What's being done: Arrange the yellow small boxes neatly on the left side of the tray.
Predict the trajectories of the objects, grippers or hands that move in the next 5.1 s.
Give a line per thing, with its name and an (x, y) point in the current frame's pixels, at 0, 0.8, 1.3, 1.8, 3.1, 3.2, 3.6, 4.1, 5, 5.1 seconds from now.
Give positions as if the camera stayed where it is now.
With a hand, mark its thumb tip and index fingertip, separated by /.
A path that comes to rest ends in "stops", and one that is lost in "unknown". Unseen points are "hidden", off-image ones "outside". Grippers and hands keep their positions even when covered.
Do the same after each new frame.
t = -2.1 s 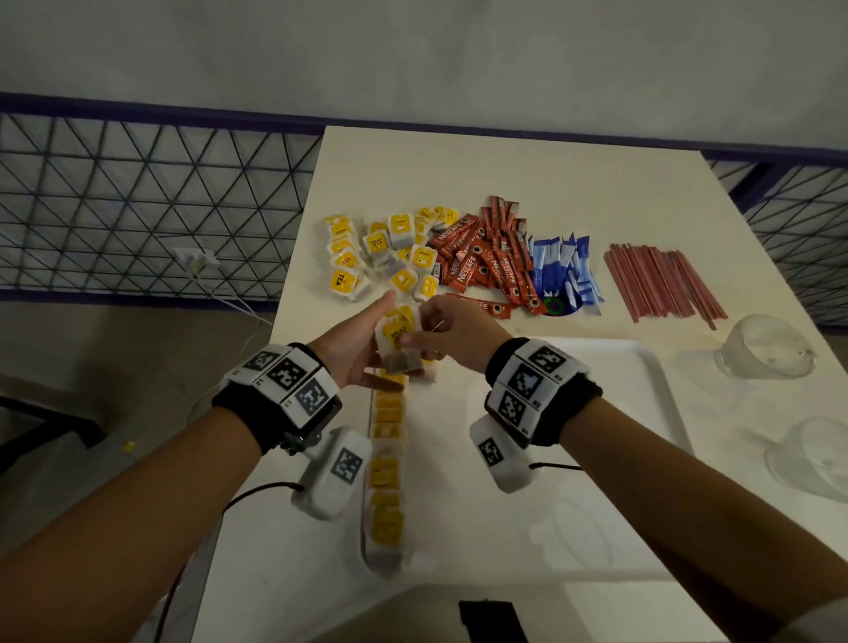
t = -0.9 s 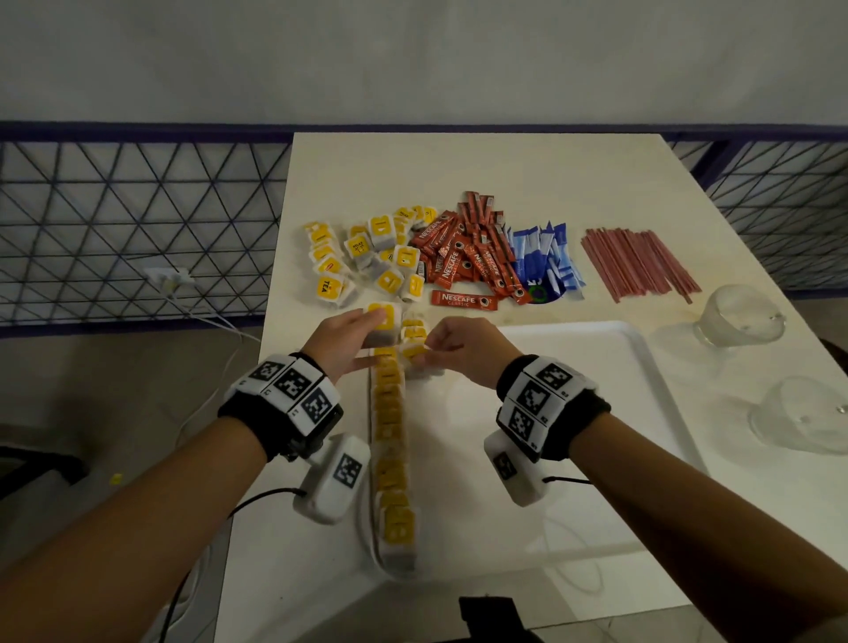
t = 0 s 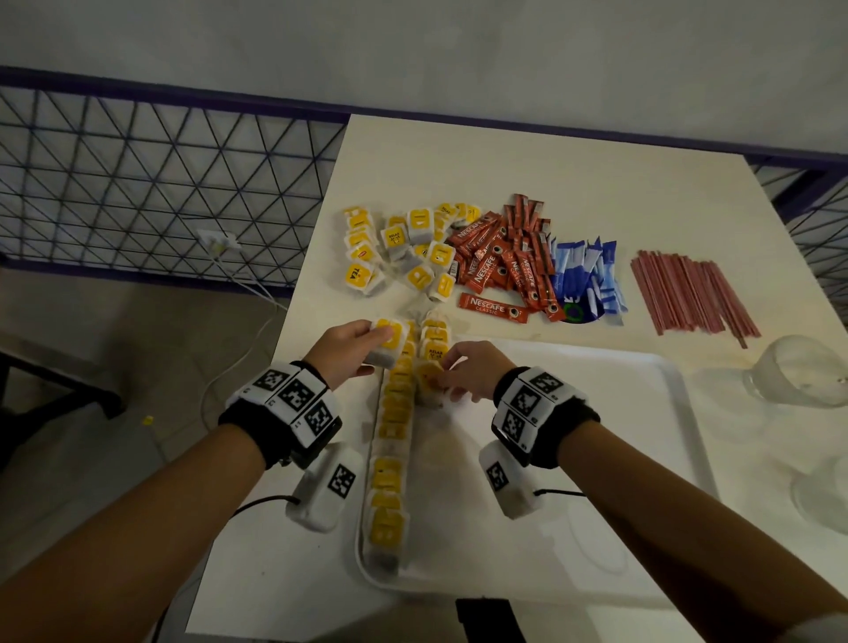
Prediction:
yellow-label tea packet: (428, 381) (433, 370) stops
yellow-label tea packet: (386, 339) (387, 349) (416, 350) (447, 393) (431, 384) stops
yellow-label tea packet: (362, 277) (362, 277) (362, 277) (362, 277) (362, 277) (362, 277) (365, 273) (355, 299) (333, 294) (345, 298)
left hand: (391, 324)/(387, 337) (389, 334)/(385, 349) (421, 342)/(419, 352) (443, 388)/(439, 385) (413, 341)/(396, 328) (390, 314)/(373, 302) (385, 284)/(357, 261) (367, 309)/(349, 287) (345, 260)/(343, 281) (354, 272)/(353, 285)
right hand: (430, 375)/(442, 371) (433, 363)/(452, 365) (432, 355)/(438, 345) (454, 380)/(464, 383) (448, 321)/(459, 318) (448, 299)/(456, 290) (401, 252)/(408, 241) (367, 269)/(348, 225) (372, 293)/(383, 278) (371, 302)/(378, 292)

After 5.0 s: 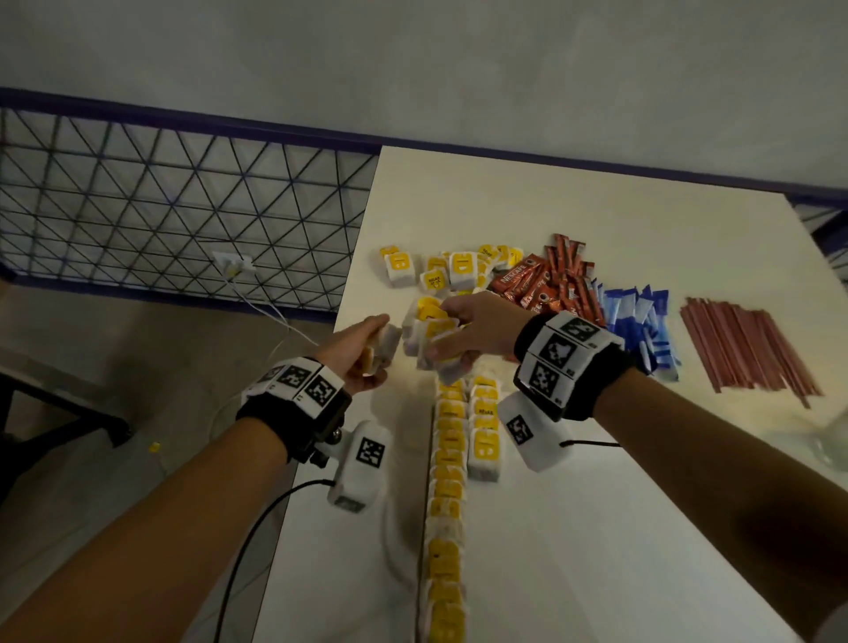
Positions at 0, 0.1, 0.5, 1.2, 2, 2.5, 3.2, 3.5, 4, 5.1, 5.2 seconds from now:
yellow-label tea packet: (379, 351) (392, 356) (438, 432) (431, 481) (397, 505) (382, 506) (392, 495) (411, 476) (461, 474) (455, 500) (445, 514)
yellow-label tea packet: (441, 342) (446, 353) (466, 403) (501, 438) (502, 491) (488, 468) (483, 461) (492, 483) stops
yellow-label tea packet: hidden hidden hidden (460, 460) (430, 489) (411, 486) (423, 476) (437, 453) (496, 447) (530, 455) (526, 472)
yellow-label tea packet: hidden hidden hidden (455, 410) (424, 436) (407, 436) (417, 428) (425, 407) (483, 400) (471, 435) (465, 445)
left hand: (392, 314)/(390, 337) (402, 328)/(402, 343) (453, 339)/(493, 371) (483, 430)/(485, 431) (454, 456)/(453, 460) (436, 451)/(438, 464) (442, 435)/(443, 447) (446, 409)/(456, 435) (487, 365)/(523, 428) (513, 440)/(504, 448) (509, 454)/(497, 460)
right hand: (425, 355)/(439, 340) (429, 370)/(433, 355) (444, 413)/(449, 367) (488, 436)/(491, 411) (498, 486)/(499, 473) (481, 458)/(487, 440) (480, 447)/(489, 436) (478, 424)/(491, 424) (481, 430)/(504, 435) (513, 431)/(525, 431) (512, 442)/(525, 444)

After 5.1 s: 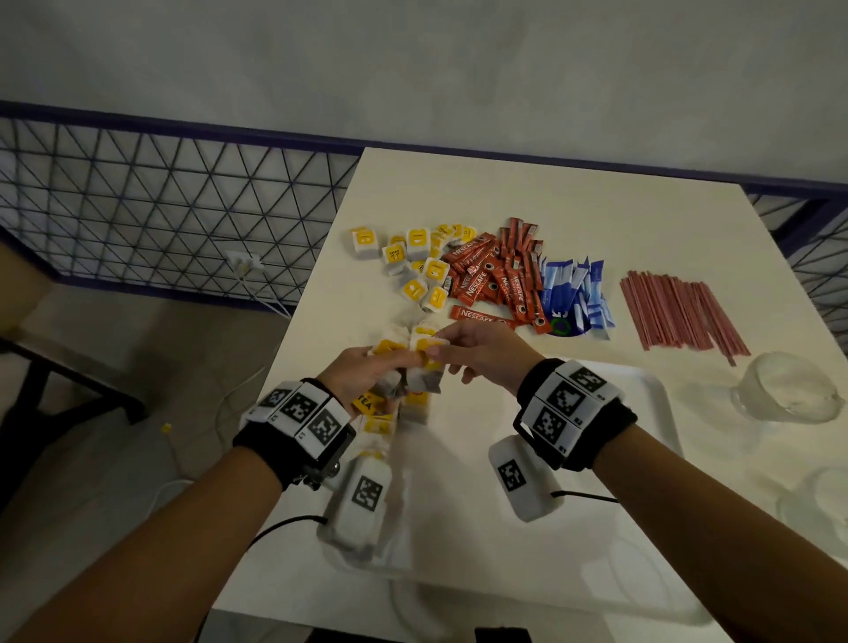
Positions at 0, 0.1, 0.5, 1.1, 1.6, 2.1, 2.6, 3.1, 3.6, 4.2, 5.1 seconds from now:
yellow-label tea packet: (370, 403) (362, 415) (310, 446) (295, 466) (318, 448) (355, 437) (358, 419) (356, 417) (316, 438) (296, 437) (307, 434)
yellow-label tea packet: (427, 361) (424, 375) (418, 444) (416, 411) (408, 413) (408, 413) (408, 413) (408, 413) (408, 413) (408, 413) hidden
yellow-label tea packet: (388, 353) (384, 362) (334, 389) (322, 408) (343, 402) (380, 388) (381, 379) (376, 378) (374, 379) (405, 443) (409, 422)
yellow-label tea packet: hidden hidden hidden hidden hidden hidden hidden hidden (351, 385) (325, 380) (346, 379)
left hand: (424, 358)/(417, 366) (420, 370)/(412, 378) (368, 378)/(365, 402) (355, 403)/(350, 423) (358, 367)/(365, 413) (375, 346)/(402, 396) (387, 356)/(398, 383) (375, 349)/(382, 368) (351, 368)/(364, 403) (327, 368)/(335, 397) (347, 372)/(348, 388)
right hand: (424, 350)/(432, 349) (423, 360)/(431, 359) (416, 429)/(425, 432) (416, 395)/(429, 390) (406, 380)/(424, 377) (380, 381)/(391, 384) (379, 365)/(389, 370) (370, 374)/(386, 378) (379, 374)/(393, 373) (401, 438)/(413, 430) (408, 412)/(418, 401)

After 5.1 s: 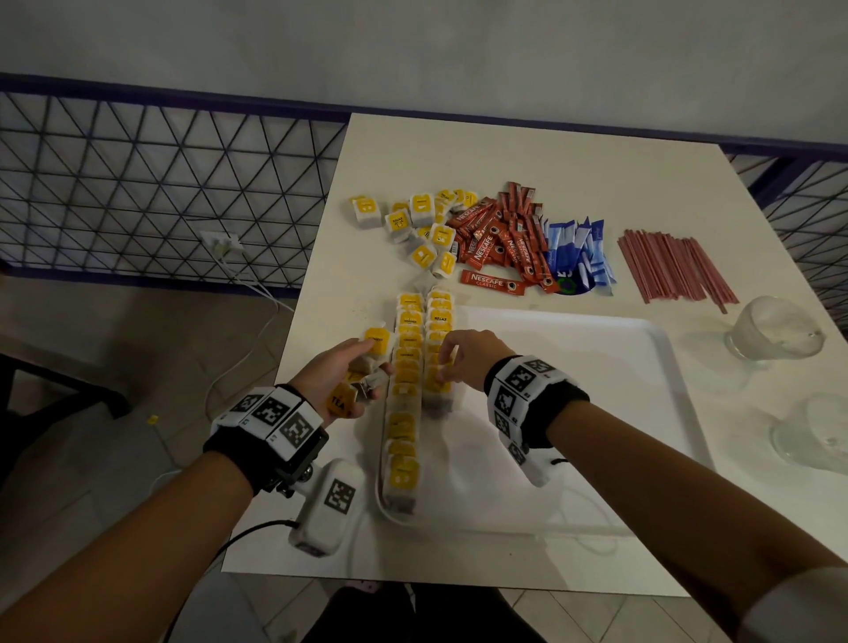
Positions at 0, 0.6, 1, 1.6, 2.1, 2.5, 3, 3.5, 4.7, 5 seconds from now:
yellow-label tea packet: (342, 400) (374, 393) (363, 420) (339, 434) (345, 429) (352, 410) (336, 449) (350, 442) hidden hidden
yellow-label tea packet: (376, 343) (427, 333) (444, 350) (439, 415) (438, 396) (435, 407) stops
yellow-label tea packet: hidden hidden hidden (368, 423) (378, 416) (388, 422) (400, 429) (403, 411) (450, 413) (447, 397)
left hand: (375, 338)/(379, 352) (424, 326)/(434, 346) (421, 352)/(435, 370) (391, 378)/(398, 387) (395, 380)/(404, 381) (392, 359)/(401, 364) (395, 427)/(370, 438) (401, 425)/(395, 426) (438, 378)/(445, 375) (430, 391)/(439, 388)
right hand: (433, 374)/(442, 363) (427, 326)/(432, 323) (449, 341)/(460, 343) (439, 405)/(445, 406) (438, 385)/(446, 380) (403, 382)/(417, 372) (411, 418)/(412, 408) (413, 416)/(410, 394) (450, 404)/(447, 395) (451, 388)/(452, 385)

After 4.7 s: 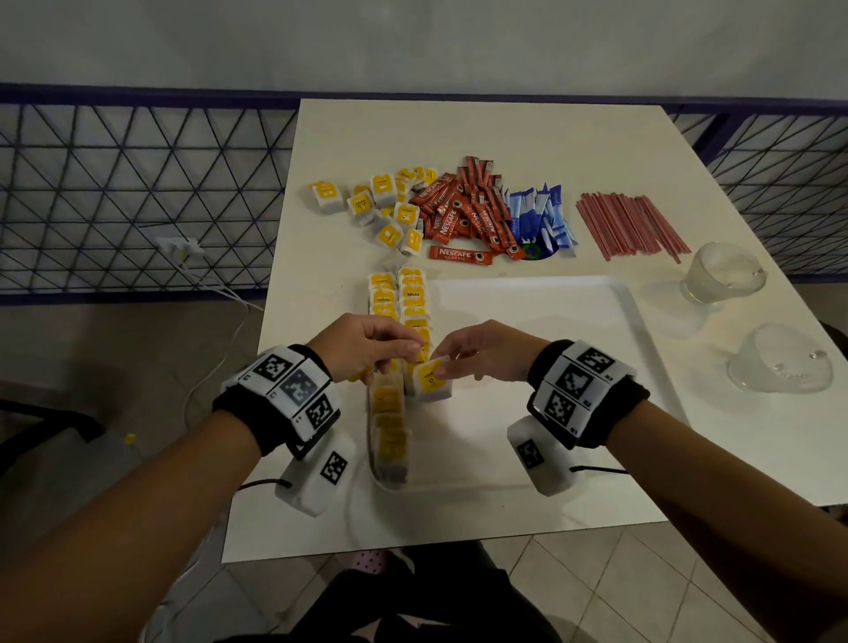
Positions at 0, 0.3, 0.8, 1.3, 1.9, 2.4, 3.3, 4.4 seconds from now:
yellow-label tea packet: hidden hidden hidden hidden hidden (372, 368) (398, 377) (421, 398)
yellow-label tea packet: (431, 379) (427, 364) (431, 378) (427, 415) (420, 380) (420, 391) (420, 391) hidden
left hand: (416, 348)/(422, 344) (410, 363)/(418, 358) (431, 378)/(424, 385) (399, 385)/(392, 394) (400, 359)/(395, 365) (360, 292)/(390, 335) (393, 372)/(381, 374) (433, 411)/(404, 392)
right hand: (431, 371)/(427, 364) (430, 356)/(431, 353) (428, 365)/(431, 363) (424, 402)/(427, 396) (411, 370)/(417, 359) (387, 370)/(389, 344) (399, 365)/(395, 343) (425, 389)/(423, 375)

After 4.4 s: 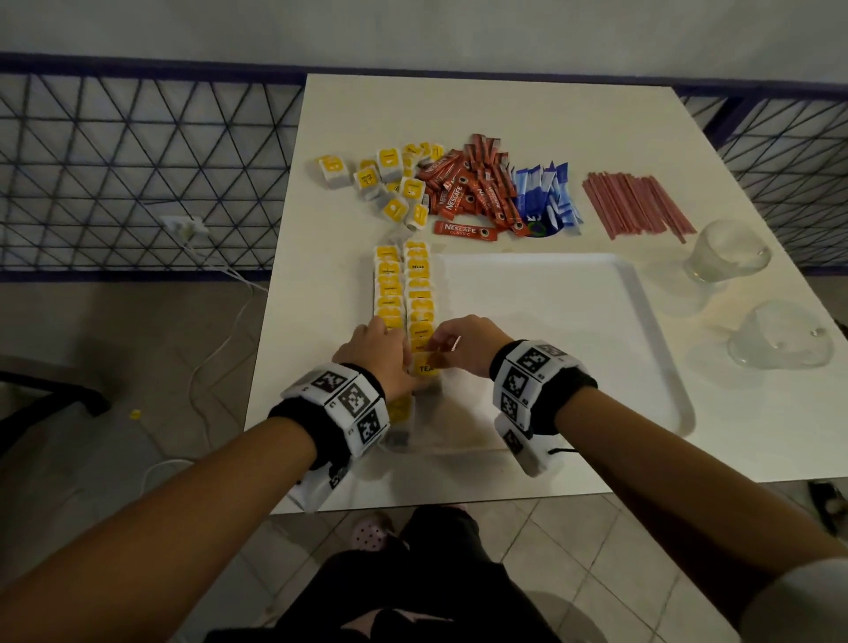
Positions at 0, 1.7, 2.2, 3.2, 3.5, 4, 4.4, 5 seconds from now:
yellow-label tea packet: (395, 209) (395, 209) (395, 209) (389, 215) (366, 215) (334, 223) (325, 274) (372, 347)
yellow-label tea packet: (411, 190) (411, 190) (411, 190) (408, 198) (405, 204) (394, 186) (395, 237) (416, 344)
left hand: (436, 378)/(408, 360) (411, 236)/(401, 231) (367, 228)/(370, 217) (396, 218)/(374, 200) (365, 230)/(362, 212) (345, 247)/(332, 235) (341, 267)/(342, 263) (408, 329)/(402, 327)
right hand: (428, 358)/(427, 345) (416, 215)/(423, 215) (417, 238)/(421, 226) (409, 206)/(406, 191) (404, 208)/(410, 199) (392, 188)/(400, 187) (390, 245)/(402, 228) (409, 339)/(425, 344)

